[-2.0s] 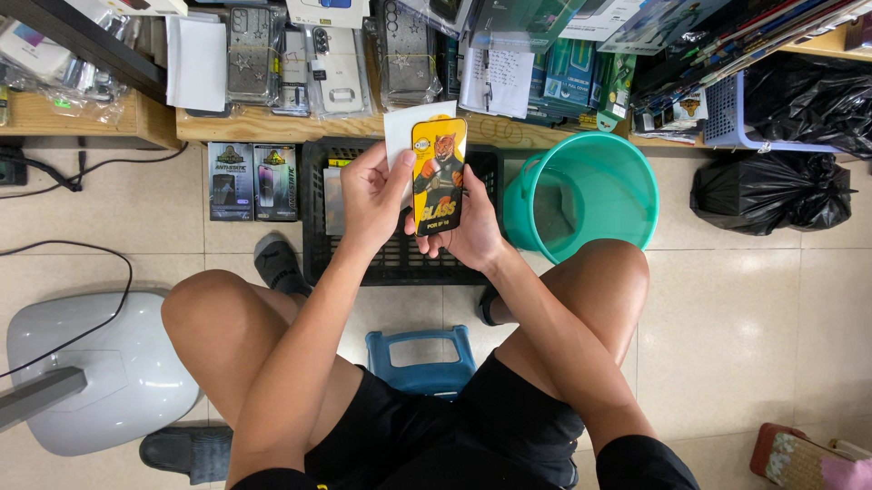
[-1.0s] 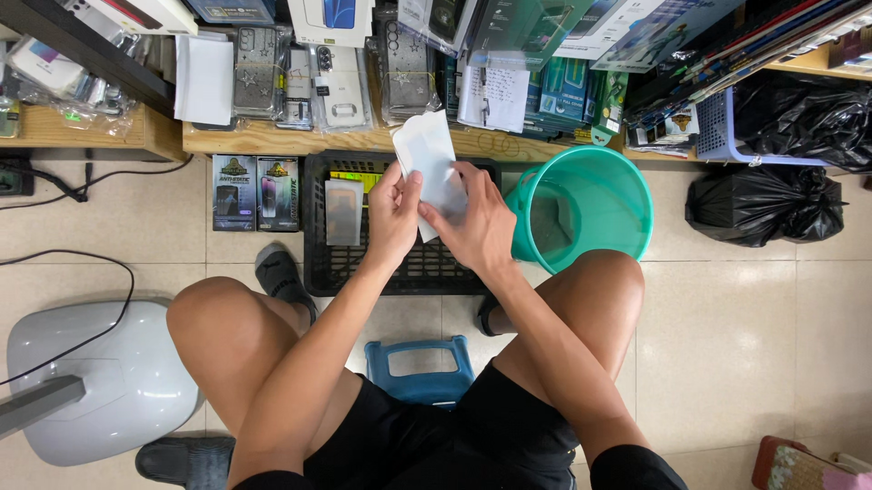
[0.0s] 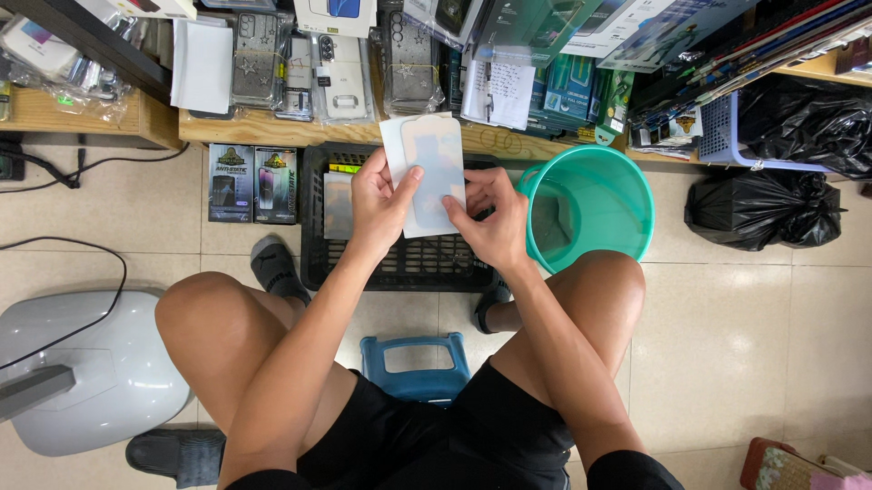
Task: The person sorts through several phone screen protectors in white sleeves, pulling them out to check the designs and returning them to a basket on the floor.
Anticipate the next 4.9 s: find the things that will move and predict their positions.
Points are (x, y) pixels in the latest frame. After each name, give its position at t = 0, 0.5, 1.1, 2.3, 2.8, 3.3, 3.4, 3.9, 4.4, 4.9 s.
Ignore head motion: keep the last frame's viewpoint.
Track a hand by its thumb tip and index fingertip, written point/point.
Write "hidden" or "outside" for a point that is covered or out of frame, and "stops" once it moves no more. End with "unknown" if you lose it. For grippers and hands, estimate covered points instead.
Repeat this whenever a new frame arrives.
yellow tiger-print screen protector: (433, 171) (446, 180) (546, 145) (457, 181) (438, 216) (432, 257) (438, 243) (433, 238) (429, 235) (423, 230)
white translucent sleeve: (425, 174) (411, 185) (439, 208) (444, 237) (444, 218) (445, 256) (450, 242) (470, 244) (442, 238) (441, 244)
left hand: (422, 168)/(416, 154) (440, 187)/(423, 171) (447, 205)/(437, 225) (452, 211)/(441, 232) (440, 191)/(445, 184) (440, 204)/(437, 183) (445, 203)/(442, 180) (427, 213)/(439, 228) (464, 257)/(444, 269) (472, 247)/(464, 242)
right hand: (449, 202)/(467, 178) (427, 210)/(470, 158) (551, 152)/(539, 129) (479, 177)/(465, 167) (464, 193)/(461, 174) (419, 215)/(428, 209) (431, 197)/(440, 197) (451, 198)/(455, 202) (435, 208)/(435, 210) (331, 217)/(348, 215)

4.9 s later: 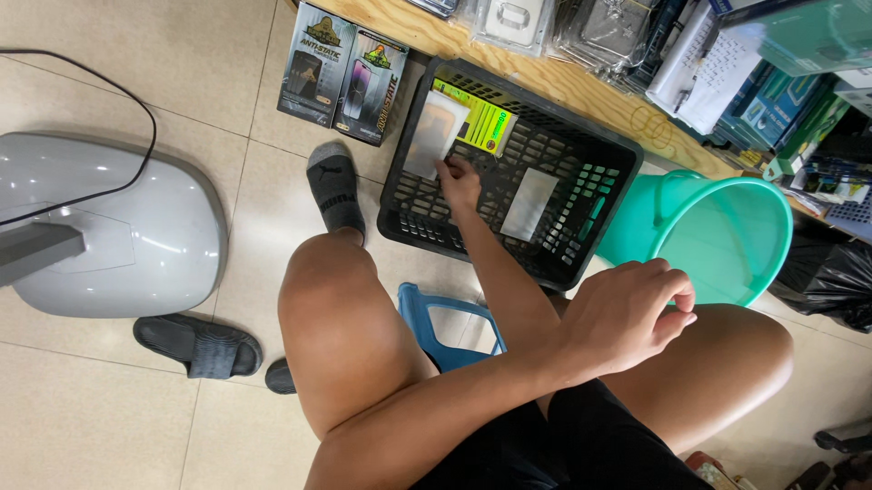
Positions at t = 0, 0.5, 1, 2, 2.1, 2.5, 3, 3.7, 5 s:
yellow tiger-print screen protector: (435, 135) (436, 140) (471, 145) (637, 184) (638, 173) (635, 172) (671, 87) (715, 195) (659, 229)
white translucent sleeve: (435, 135) (436, 140) (471, 145) (632, 193) (636, 190) (631, 184) (626, 189) (632, 267) (696, 164)
left hand: (680, 318)/(676, 310) (690, 326)/(687, 319) (671, 300)/(669, 288) (706, 213)/(693, 214) (704, 213)/(691, 215) (701, 193)/(686, 195) (687, 205)/(676, 201) (697, 287)/(690, 280) (755, 228)/(730, 261)
right hand: (435, 154)/(449, 154) (434, 148)/(442, 158) (477, 156)/(482, 152) (627, 269)/(616, 291) (647, 265)/(633, 289) (635, 284)/(629, 299) (630, 268)/(623, 284) (820, 223)/(781, 244) (769, 256)/(652, 258)

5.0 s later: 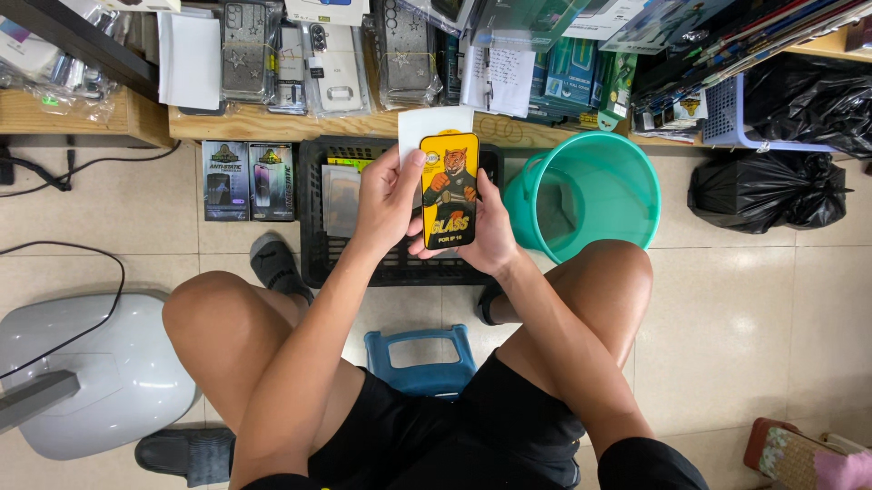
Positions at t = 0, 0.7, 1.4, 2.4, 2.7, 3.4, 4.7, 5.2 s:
yellow tiger-print screen protector: (448, 189) (453, 191) (454, 192) (432, 161) (433, 162) (440, 166) (442, 167) (543, 142)
white translucent sleeve: (416, 132) (421, 132) (423, 133) (425, 161) (427, 162) (434, 166) (432, 171) (436, 184)
left hand: (424, 150)/(430, 178) (431, 159)/(445, 179) (431, 162)/(442, 187) (407, 155)/(423, 158) (410, 158)/(424, 163) (420, 156)/(436, 159) (420, 163)/(431, 156) (437, 174)/(439, 187)
right hand: (485, 170)/(418, 205) (488, 178)/(423, 209) (488, 182)/(421, 207) (472, 182)/(464, 161) (473, 183)/(467, 166) (477, 182)/(470, 166) (445, 193)/(471, 156) (545, 152)/(536, 129)

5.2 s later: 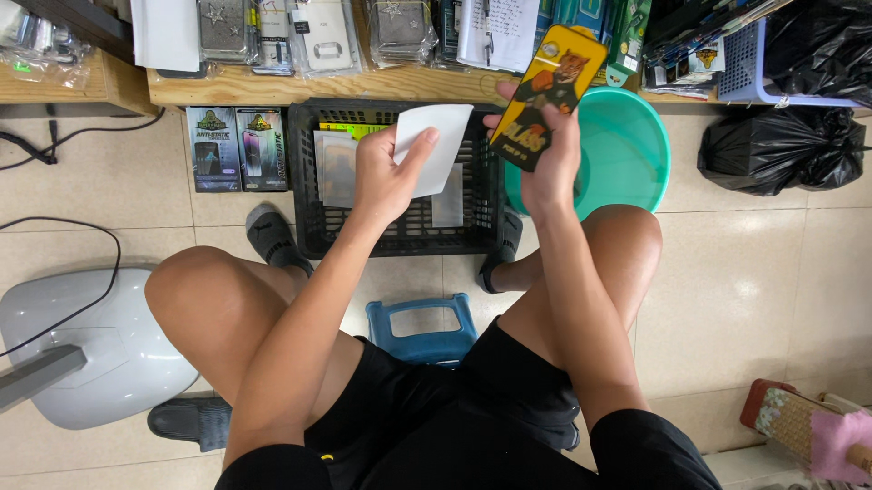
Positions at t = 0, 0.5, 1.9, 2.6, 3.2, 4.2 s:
yellow tiger-print screen protector: (548, 98) (551, 97) (489, 121) (434, 191) (453, 145) (454, 130)
white translucent sleeve: (432, 147) (451, 180) (442, 217) (434, 192) (456, 146) (455, 132)
left hand: (433, 136)/(435, 151) (468, 181)/(450, 191) (477, 184)/(456, 207) (451, 158)/(451, 156) (433, 140)/(443, 131) (373, 120)/(377, 108)
right hand: (549, 108)/(539, 83) (550, 109)/(545, 89) (515, 111)/(529, 60) (452, 161)/(454, 151) (478, 141)/(487, 112) (465, 138)/(468, 143)

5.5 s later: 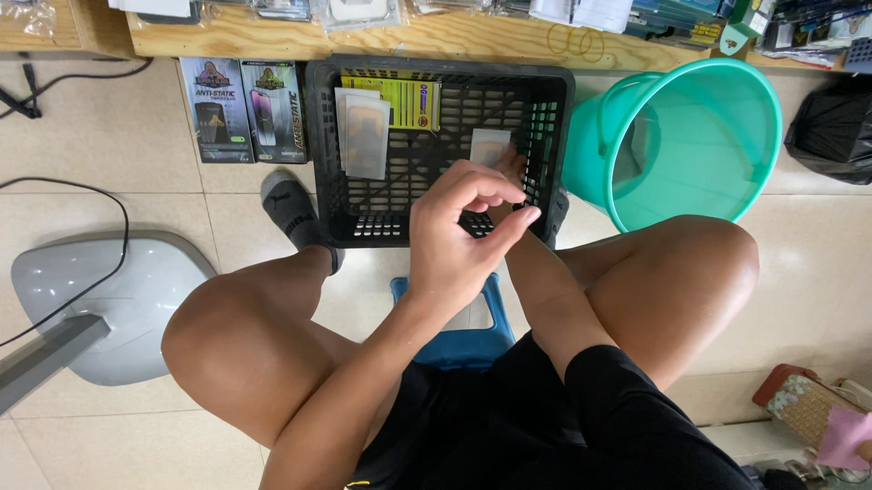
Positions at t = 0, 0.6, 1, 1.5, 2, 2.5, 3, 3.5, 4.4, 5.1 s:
white translucent sleeve: (489, 147) (487, 175) (496, 188) stops
yellow tiger-print screen protector: (365, 136) (365, 136) (365, 136) (375, 134) (451, 113) (461, 161) (465, 137) (565, 139) (667, 150) (600, 158)
white translucent sleeve: (365, 136) (365, 136) (365, 136) (375, 134) (451, 113) (461, 161) (470, 149) (534, 176) (543, 232) (518, 147)
left hand: (536, 208)/(520, 201) (577, 307)/(580, 293) (578, 305)/(576, 296) (560, 279)/(556, 268) (483, 166)/(370, 108) (500, 154)/(425, 103) (514, 168)/(465, 119) (553, 244)/(526, 156) (581, 302)/(567, 212) (525, 169)/(541, 171)
right hand: (473, 176)/(512, 147) (465, 177)/(501, 134) (377, 157)/(393, 147) (385, 139)/(391, 141) (507, 142)/(504, 136) (495, 272)/(492, 255) (511, 238)/(514, 234) (600, 146)/(576, 156) (740, 214)/(675, 102) (693, 155)/(587, 152)

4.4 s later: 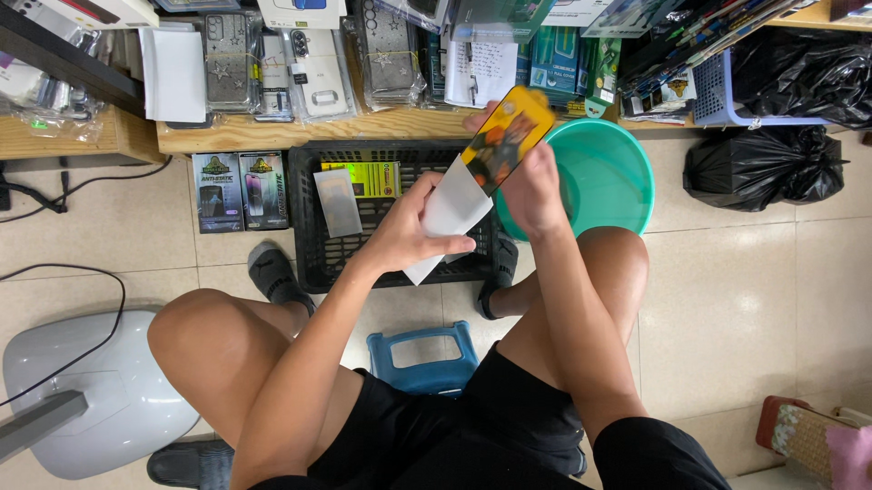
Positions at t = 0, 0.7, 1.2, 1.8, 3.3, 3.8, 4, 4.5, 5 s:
yellow tiger-print screen protector: (505, 140) (477, 160) (471, 164) (471, 164) (446, 171) (453, 173) (449, 174) (450, 158) (417, 164)
white translucent sleeve: (448, 218) (420, 160) (421, 166) (428, 165) (408, 167) (411, 167) (407, 168) (397, 163) (412, 169)
left hand: (472, 250)/(456, 193) (416, 162)/(430, 165) (440, 168)/(447, 167) (441, 177)/(440, 167) (422, 173)/(421, 170) (430, 175)/(421, 169) (432, 175)/(421, 168) (376, 155)/(395, 162) (388, 156)/(406, 171)
right hand: (532, 153)/(492, 105) (520, 139)/(454, 146) (512, 146)/(451, 162) (502, 147)/(451, 158) (477, 154)/(434, 152) (482, 158)/(439, 157) (477, 156)/(431, 159) (477, 149)/(428, 151) (431, 183)/(449, 141)

